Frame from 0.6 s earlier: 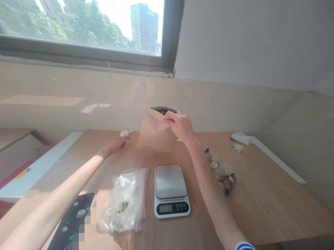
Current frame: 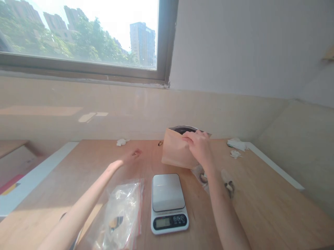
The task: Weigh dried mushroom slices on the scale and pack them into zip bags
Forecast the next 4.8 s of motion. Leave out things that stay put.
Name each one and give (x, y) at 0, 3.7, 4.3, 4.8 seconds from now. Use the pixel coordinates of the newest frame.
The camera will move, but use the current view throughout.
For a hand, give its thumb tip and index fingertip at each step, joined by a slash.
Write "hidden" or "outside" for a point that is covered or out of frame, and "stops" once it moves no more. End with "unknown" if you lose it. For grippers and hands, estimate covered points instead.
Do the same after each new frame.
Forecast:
brown kraft paper pouch: (180, 148) (142, 161) stops
dried mushroom slice: (116, 222) (116, 222) (120, 224) (124, 225)
left hand: (138, 151)/(139, 147) outside (110, 220)/(109, 219) (109, 223)/(109, 223)
right hand: (187, 136)/(182, 141) (194, 181)/(188, 179) (124, 217)/(115, 217) (113, 241)/(115, 241)

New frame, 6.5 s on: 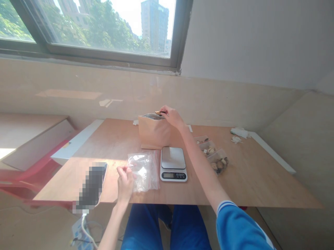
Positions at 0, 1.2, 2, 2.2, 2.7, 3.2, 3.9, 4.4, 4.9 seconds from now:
clear zip bag with red seal: (219, 162) (219, 162) (219, 162) (219, 162) (218, 161) (218, 160) (218, 160) (198, 155) (161, 175)
left hand: (129, 167)/(128, 169) (129, 169)/(127, 171) (130, 173)/(132, 168) (140, 171)/(143, 164) (149, 170)/(151, 161) (103, 176)/(86, 179) (107, 174)/(97, 180) (143, 167)/(146, 166) (158, 164)/(159, 168)
right hand: (162, 112)/(160, 113) (150, 154)/(152, 157) (152, 180)/(155, 173) (157, 178)/(159, 171) (206, 165)/(212, 160) (210, 167)/(212, 162) (210, 167)/(210, 162) (207, 159)/(204, 155) (168, 185)/(158, 181)

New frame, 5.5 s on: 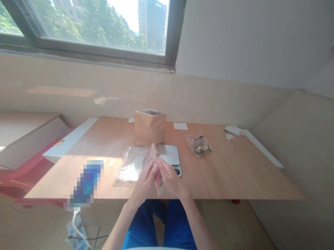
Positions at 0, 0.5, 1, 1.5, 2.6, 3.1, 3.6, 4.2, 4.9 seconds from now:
clear zip bag with red seal: (156, 167) (157, 168) (158, 166) (152, 162) (149, 162) (147, 161) (142, 161) (137, 161) (136, 159)
handful of dried mushroom slices: hidden hidden hidden hidden (160, 158) (154, 157) (158, 148) (151, 105) hidden
left hand: (157, 165)/(159, 172) (150, 162)/(149, 173) (149, 164)/(156, 158) (143, 161)/(149, 157) (140, 158)/(145, 156) (141, 159)/(140, 164) unknown
right hand: (159, 161)/(158, 172) (165, 160)/(170, 169) (172, 154)/(170, 163) (160, 157)/(151, 151) (161, 151)/(158, 156) (149, 155)/(148, 153) (162, 139)/(159, 144) (150, 101)/(151, 102) (149, 112)/(149, 109)

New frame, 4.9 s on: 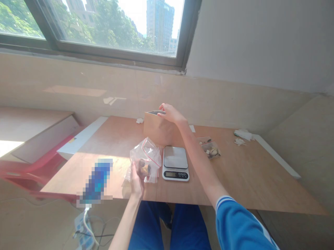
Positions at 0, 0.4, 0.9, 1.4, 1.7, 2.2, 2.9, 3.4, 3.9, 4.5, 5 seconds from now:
clear zip bag with red seal: (146, 160) (148, 158) (157, 155) (154, 159) (155, 159) (142, 165) stops
handful of dried mushroom slices: (144, 168) (148, 164) (153, 163) (154, 162) (156, 162) (171, 152) (165, 102) (161, 113) hidden hidden hidden
left hand: (135, 162)/(141, 158) (145, 165)/(148, 157) (149, 163)/(145, 161) (147, 163)/(145, 169) (147, 163)/(145, 168) (134, 164)/(128, 154) (129, 163)/(122, 156) (112, 173)/(94, 175) (98, 170)/(91, 174) (110, 176)/(90, 173) (112, 174)/(92, 174)
right hand: (159, 113)/(159, 110) (156, 154)/(155, 156) (152, 158)/(152, 158) (148, 164)/(148, 162) (150, 164)/(151, 159) (167, 151)/(167, 150) (162, 103)/(162, 98) (157, 115)/(157, 114) (182, 118)/(178, 118) (205, 151)/(201, 146) (211, 151)/(209, 152)

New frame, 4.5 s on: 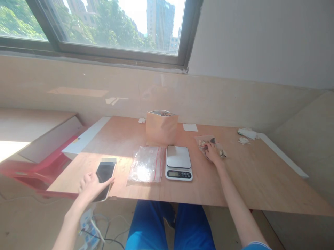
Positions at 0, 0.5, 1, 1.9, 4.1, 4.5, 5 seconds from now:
clear zip bag with red seal: (217, 153) (218, 154) (226, 169) (204, 173) (194, 167) (167, 162) (162, 164)
handful of dried mushroom slices: hidden hidden (220, 169) (202, 173) (191, 169) (166, 168) hidden
left hand: (113, 175)/(94, 172) (116, 173)/(96, 174) (102, 174)/(98, 171) (100, 172)/(98, 170) (102, 177)/(98, 170) (151, 169)/(153, 172) (162, 164)/(164, 170)
right hand: (208, 150)/(204, 146) (214, 150)/(212, 151) (232, 156)/(230, 161) (204, 167)/(203, 172) (198, 164)/(195, 166) (173, 163)/(169, 164) (164, 167)/(159, 168)

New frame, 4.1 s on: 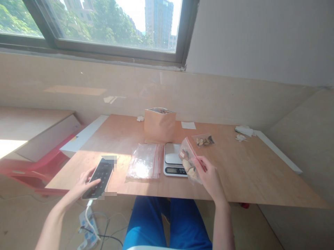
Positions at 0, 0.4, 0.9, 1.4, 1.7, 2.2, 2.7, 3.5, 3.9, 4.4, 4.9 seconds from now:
clear zip bag with red seal: (191, 162) (164, 158) (160, 160) (150, 162) (161, 168) (164, 160) (163, 166) (160, 167) (159, 167) (153, 164) (149, 164)
handful of dried mushroom slices: (188, 165) (164, 164) hidden hidden hidden (167, 165) (161, 170) (162, 165) (161, 166) (160, 166) (168, 150)
left hand: (101, 174)/(97, 168) (149, 165)/(151, 168) (159, 160)/(162, 166) (153, 163)/(152, 173) (161, 164)/(158, 174) (150, 164)/(144, 177) (157, 164)/(166, 159) (152, 166)/(158, 166) (149, 159)/(154, 156) (145, 157)/(150, 165) (142, 155)/(146, 163)
right hand: (195, 160)/(192, 162) (170, 158)/(167, 160) (161, 163)/(157, 165) (179, 157)/(176, 163) (160, 166)/(161, 174) (186, 159)/(190, 167) (179, 161)/(180, 163) (153, 171)/(155, 161) unknown

